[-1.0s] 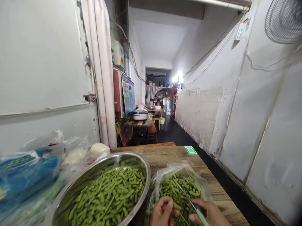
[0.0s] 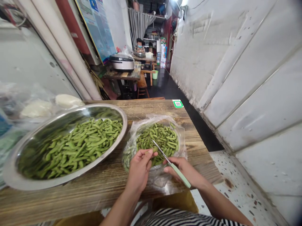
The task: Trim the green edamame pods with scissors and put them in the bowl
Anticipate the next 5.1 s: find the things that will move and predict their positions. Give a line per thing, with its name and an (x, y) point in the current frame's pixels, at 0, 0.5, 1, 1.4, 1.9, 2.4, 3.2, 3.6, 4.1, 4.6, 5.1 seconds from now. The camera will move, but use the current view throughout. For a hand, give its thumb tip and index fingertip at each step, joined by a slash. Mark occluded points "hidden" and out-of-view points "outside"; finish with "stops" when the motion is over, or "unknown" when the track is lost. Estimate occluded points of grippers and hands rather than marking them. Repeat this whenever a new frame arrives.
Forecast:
scissors with pale green handles: (171, 164) (176, 159) (178, 157) (175, 156) (173, 160) (175, 162) (168, 162) (175, 150) (171, 138) (171, 141) (179, 143)
small handful of green edamame pods: (151, 153) (151, 151) (151, 149) (151, 148) (152, 152) (149, 147) (143, 152) hidden hidden hidden hidden
left hand: (153, 149)/(150, 152) (146, 140)/(147, 137) (154, 135)/(154, 134) (160, 144)/(158, 147) (160, 149)/(159, 153) (157, 146)/(153, 144) (158, 149)/(152, 149) (90, 132)/(84, 124) (97, 158)/(103, 156) (141, 160)/(139, 149) (140, 150)/(136, 148)
right hand: (163, 170)/(165, 168) (169, 163)/(170, 162) (172, 161)/(172, 159) (169, 164)/(171, 155) (167, 165)/(171, 161) (169, 171)/(167, 163) (163, 170)/(164, 169) (175, 155)/(173, 145) (174, 143)/(172, 136) (174, 145)/(173, 139) (178, 140)/(180, 134)

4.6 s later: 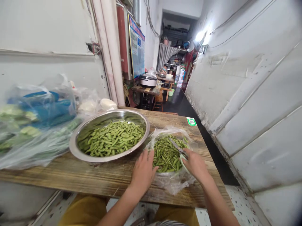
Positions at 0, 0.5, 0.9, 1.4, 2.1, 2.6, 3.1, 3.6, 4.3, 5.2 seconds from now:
scissors with pale green handles: (182, 153) (188, 158) (188, 155) (186, 157) (196, 138) (197, 148) (185, 148) (175, 144) (183, 159) (181, 183)
clear plastic bag of edamame: (168, 157) (169, 158) (172, 152) (168, 152) (169, 148) (166, 153) (167, 157) (168, 162) (168, 159) (168, 159)
left hand: (155, 163)/(154, 153) (154, 155)/(150, 153) (161, 145)/(159, 141) (147, 153)/(147, 147) (165, 161)/(168, 164) (161, 174)/(163, 180) (166, 192)/(174, 178) (157, 154)/(157, 147) (158, 154)/(159, 153) (164, 165)/(165, 173)
right hand: (184, 158)/(183, 152) (188, 154)/(191, 150) (186, 154)/(188, 150) (184, 155)/(187, 151) (190, 135)/(189, 132) (192, 154)/(192, 146) (182, 150)/(181, 145) (171, 148)/(170, 139) (179, 164)/(179, 153) (174, 189)/(173, 178)

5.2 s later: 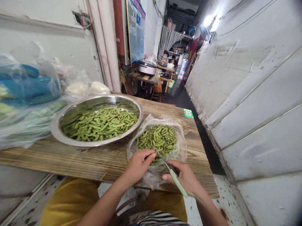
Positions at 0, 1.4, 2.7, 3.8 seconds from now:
small handful of green edamame pods: (154, 154) (152, 152) (150, 154) (148, 152)
left hand: (155, 154)/(156, 161) (154, 152)/(149, 156) (153, 156)/(155, 152) (154, 151)/(154, 151)
right hand: (163, 176)/(164, 167) (160, 174)/(158, 170) (165, 174)/(165, 170) (164, 176)/(166, 168)

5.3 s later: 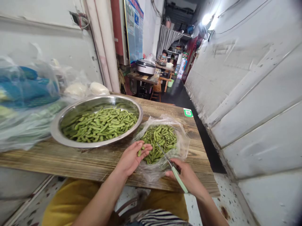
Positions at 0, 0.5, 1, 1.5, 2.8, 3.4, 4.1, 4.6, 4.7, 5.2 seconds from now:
scissors with pale green handles: (173, 169) (169, 170) (168, 168) (172, 166) (171, 165) (173, 165) (170, 165) (175, 161) (178, 159) (181, 161)
small handful of green edamame pods: (141, 152) (145, 154) (145, 157) (141, 155) (148, 150) (147, 148) (149, 150) (140, 136) (124, 127) hidden
left hand: (143, 144)/(144, 143) (148, 148)/(146, 146) (153, 152)/(151, 150) (148, 147)/(146, 146) (156, 150)/(157, 148) (156, 146)/(154, 147) (153, 149)/(157, 148) (145, 142)/(148, 139) (129, 129)/(129, 123) (163, 144)/(163, 144)
right hand: (166, 173)/(167, 165) (162, 176)/(162, 168) (163, 172)/(164, 168) (165, 168)/(167, 166) (167, 170)/(168, 162) (166, 169)/(167, 162) (163, 171)/(166, 163) (167, 165)/(170, 160) (171, 162)/(173, 156) (174, 162)/(175, 155)

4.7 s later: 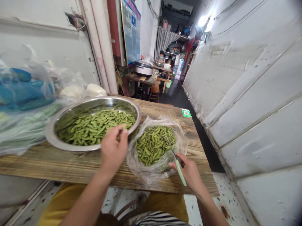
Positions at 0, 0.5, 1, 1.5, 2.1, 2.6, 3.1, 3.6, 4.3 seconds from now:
scissors with pale green handles: (176, 160) (180, 162) (172, 166) (173, 163) (168, 166) (172, 161) (174, 162) (170, 165) (171, 165)
green edamame pod: hidden hidden (156, 148) (151, 143) (150, 147) hidden hidden hidden hidden
left hand: (127, 131)/(127, 125) (162, 145)/(162, 145) (158, 148)/(161, 151) (153, 143)/(152, 142) (156, 147)/(153, 148) (129, 133)/(131, 126) (155, 141)/(156, 137) (155, 144)/(153, 141) (155, 145)/(154, 142)
right hand: (170, 164)/(172, 157) (173, 163)/(173, 156) (166, 170)/(167, 163) (168, 167)/(166, 165) (162, 168)/(162, 170) (166, 163)/(166, 163) (168, 166)/(168, 165) (163, 169)/(165, 168) (163, 170)/(164, 169)

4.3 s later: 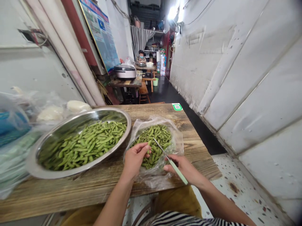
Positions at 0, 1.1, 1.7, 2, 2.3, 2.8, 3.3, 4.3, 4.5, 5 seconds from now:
left hand: (151, 146)/(150, 144) (149, 144)/(146, 145) (145, 145)/(141, 146) (150, 147)/(149, 147) (153, 149)/(150, 151) (154, 149)/(152, 147) (152, 150)/(151, 149) (149, 147)/(144, 152) (149, 148)/(144, 154) (149, 148)/(142, 155)
right hand: (163, 168)/(165, 166) (163, 170)/(164, 167) (163, 164)/(166, 164) (165, 162)/(167, 162) (165, 166)/(167, 164) (164, 170)/(166, 167) (161, 170)/(164, 168) (160, 172)/(161, 169) (160, 172)/(159, 168) (160, 173)/(162, 170)

